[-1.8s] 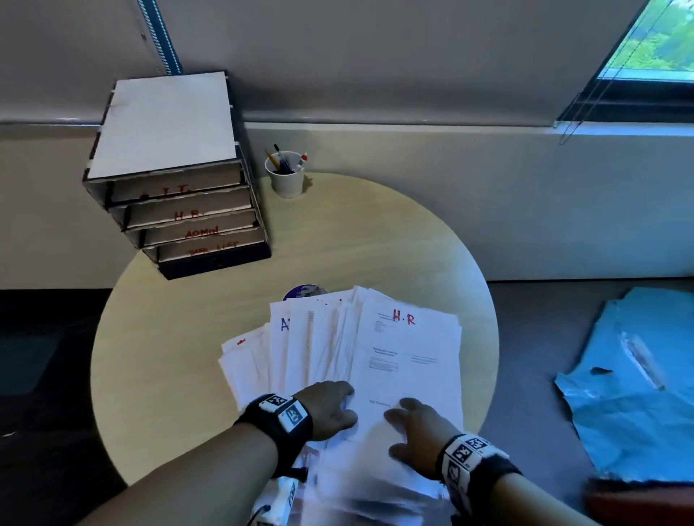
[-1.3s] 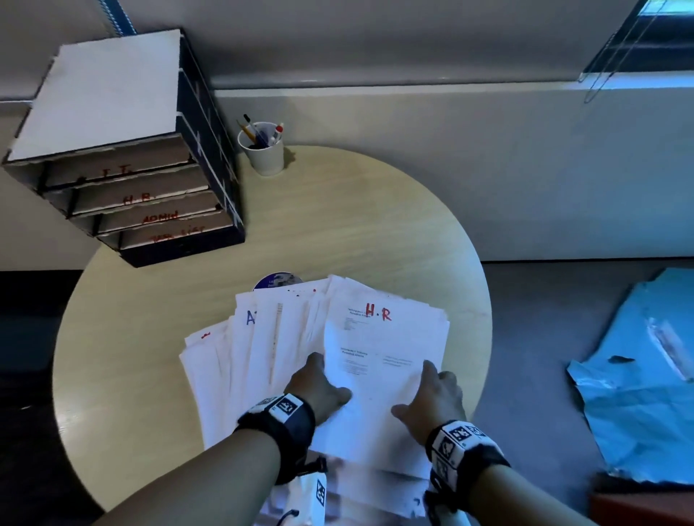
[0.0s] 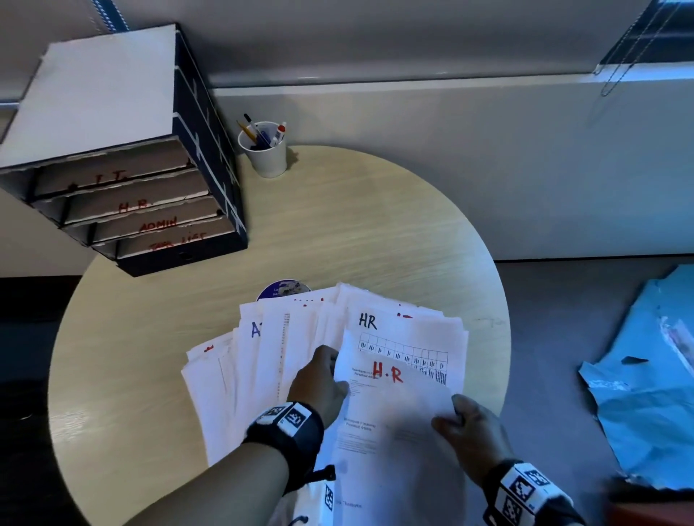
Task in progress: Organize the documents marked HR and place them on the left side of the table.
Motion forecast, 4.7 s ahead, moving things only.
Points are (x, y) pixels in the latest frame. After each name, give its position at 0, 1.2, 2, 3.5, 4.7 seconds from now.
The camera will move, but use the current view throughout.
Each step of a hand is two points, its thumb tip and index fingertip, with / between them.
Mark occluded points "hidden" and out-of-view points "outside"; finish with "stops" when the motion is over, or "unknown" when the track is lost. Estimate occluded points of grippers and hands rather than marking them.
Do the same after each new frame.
white papers marked HR: (396, 450) (379, 462) (393, 462) (398, 473) (395, 484)
left hand: (344, 380)/(340, 359) (336, 380)/(329, 365) (330, 412)/(342, 414) (338, 423)/(345, 424) (321, 399)/(320, 386)
right hand: (435, 425)/(446, 428) (427, 444)/(437, 449) (436, 417)/(447, 415) (448, 435)/(447, 416) (450, 455)/(447, 409)

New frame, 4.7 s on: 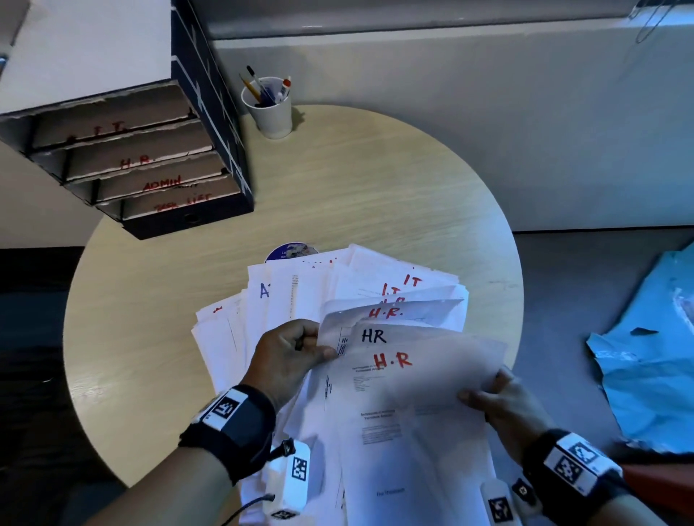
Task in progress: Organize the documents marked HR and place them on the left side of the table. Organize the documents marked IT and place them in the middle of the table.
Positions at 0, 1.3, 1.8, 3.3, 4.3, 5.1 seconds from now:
white papers marked HR: (407, 434) (391, 423) (389, 387) (279, 239) (296, 295) (119, 388)
left hand: (332, 355)/(331, 342) (306, 335)/(314, 337) (322, 341)/(326, 354) (227, 297)/(195, 262) (247, 315)/(242, 293) (16, 417)/(20, 380)
right hand: (462, 408)/(458, 368) (449, 384)/(453, 347) (442, 333)/(441, 333) (339, 292)/(349, 280) (346, 338)/(346, 323) (172, 304)/(145, 277)

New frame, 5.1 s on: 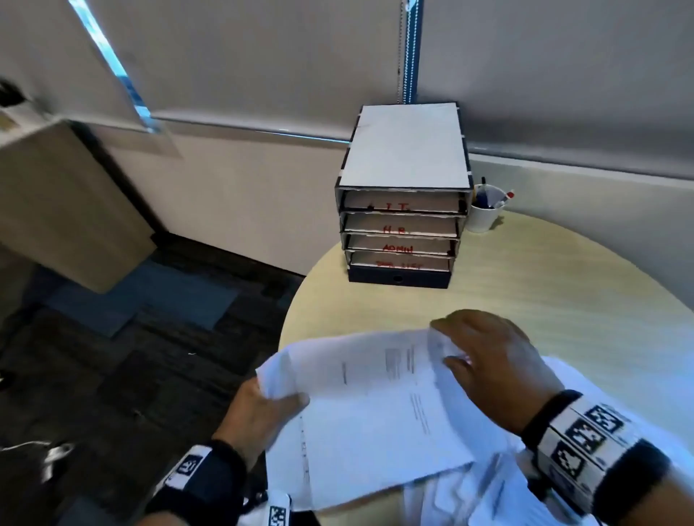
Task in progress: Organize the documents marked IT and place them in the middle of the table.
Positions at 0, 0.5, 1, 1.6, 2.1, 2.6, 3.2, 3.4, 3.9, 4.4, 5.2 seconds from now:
white papers marked HR: (374, 412) (325, 355) (331, 349) (358, 354) stops
white papers marked IT: (588, 488) (588, 488) (588, 488) (588, 488) (608, 517) outside outside outside outside outside outside
left hand: (312, 402)/(307, 371) (292, 387)/(287, 394) (285, 384)/(266, 363) (549, 456)/(518, 421) (543, 428)/(535, 436) (513, 430)/(503, 447) (500, 432)/(501, 446) (500, 402)/(501, 397) (529, 437)/(516, 420) (544, 455)/(557, 469) (508, 428)/(496, 386)
right hand: (451, 364)/(436, 333) (486, 472)/(481, 445) (580, 525)/(587, 494) outside/(601, 504) outside/(625, 521) (616, 479)/(643, 446) (624, 485)/(639, 485) outside/(666, 520) outside outside outside

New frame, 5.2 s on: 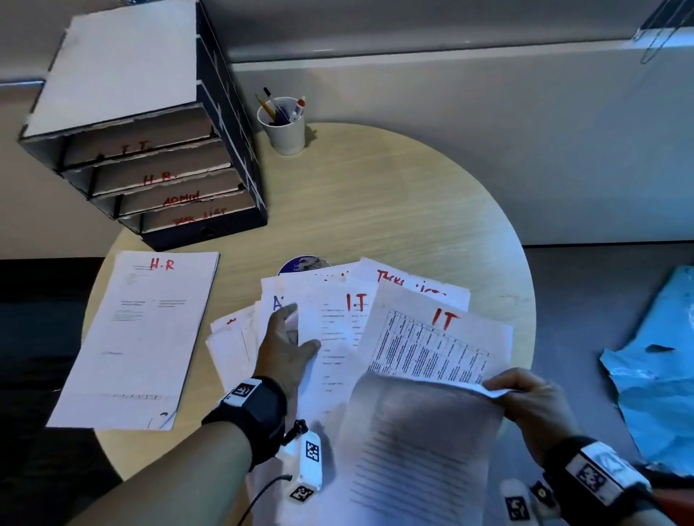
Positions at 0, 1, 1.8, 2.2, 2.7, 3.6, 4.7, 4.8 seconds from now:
white papers marked IT: (418, 423) (394, 414) (429, 431) (418, 433) (404, 433) (394, 406) (292, 263) (280, 252)
left hand: (318, 343)/(303, 309) (319, 354)/(327, 335) (359, 343)/(338, 304) (357, 322)/(352, 327) (342, 311)/(342, 297) (324, 321)/(333, 324) (229, 308)/(221, 276) (241, 299)/(240, 274)
right hand: (484, 399)/(487, 393) (450, 411)/(445, 387) (478, 420)/(483, 376) (478, 433)/(472, 398) (458, 413)/(464, 405) (442, 371)/(444, 364) (385, 293)/(385, 288) (372, 292)/(369, 285)

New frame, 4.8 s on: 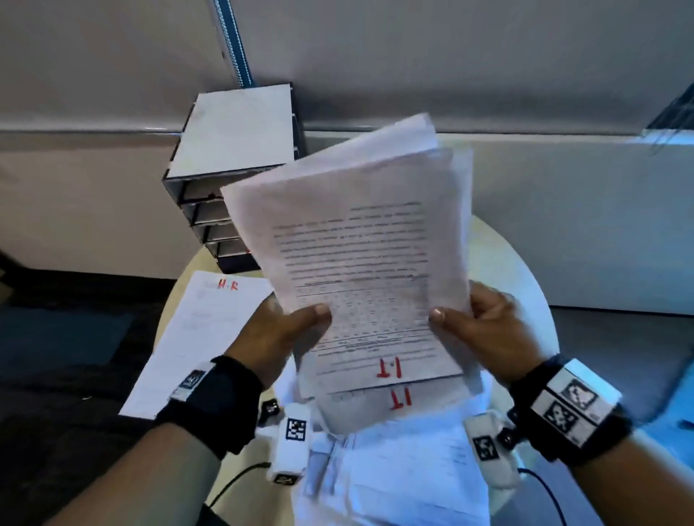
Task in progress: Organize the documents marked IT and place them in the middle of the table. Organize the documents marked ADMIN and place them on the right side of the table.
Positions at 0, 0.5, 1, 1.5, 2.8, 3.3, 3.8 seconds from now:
white papers marked IT: (367, 277) (373, 343) (379, 318) (383, 318) hidden hidden (361, 248)
left hand: (333, 309)/(331, 291) (341, 337)/(326, 307) (345, 333)/(336, 308) (345, 334)/(340, 325) unknown
right hand: (432, 315)/(433, 307) (414, 340)/(420, 319) (416, 331)/(421, 326) (434, 317)/(447, 295) unknown

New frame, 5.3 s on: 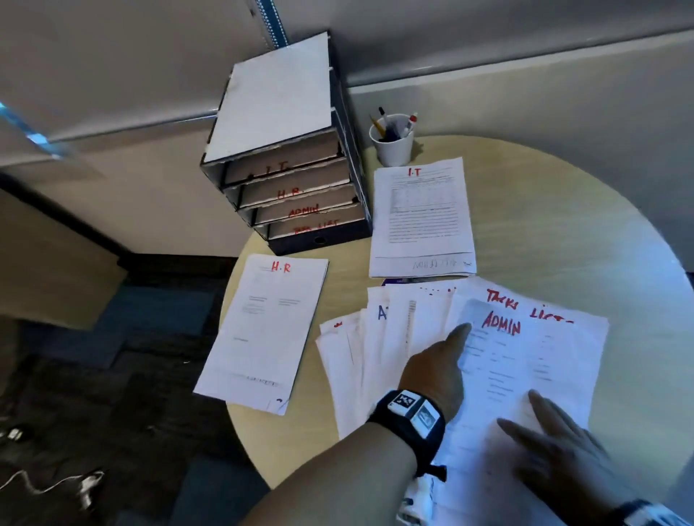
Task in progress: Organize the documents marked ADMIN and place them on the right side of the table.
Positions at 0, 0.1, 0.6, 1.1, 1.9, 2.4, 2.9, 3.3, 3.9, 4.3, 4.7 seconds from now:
white papers marked ADMIN: (510, 418) (505, 422) (461, 425) (470, 446) (489, 462) (482, 466) (483, 460) (487, 453) (480, 450) (502, 476) (505, 483)
left hand: (454, 362)/(466, 320) (439, 354)/(432, 309) (426, 366)/(416, 349) (413, 362)/(403, 330) (466, 401)/(464, 361) (473, 334)/(480, 299) (426, 329)/(424, 332) (404, 334)/(393, 351) (421, 359)/(418, 345) (429, 375)/(443, 377) (444, 355)/(444, 341)
right hand: (506, 488)/(488, 420) (520, 450)/(518, 413) (539, 373)/(553, 370) (545, 399)/(549, 394) (554, 417)/(558, 391) (571, 448)/(575, 444) (577, 441)/(578, 434) (540, 380)/(538, 372) (543, 382)/(538, 369) (549, 400)/(548, 384) (567, 418)/(571, 411)

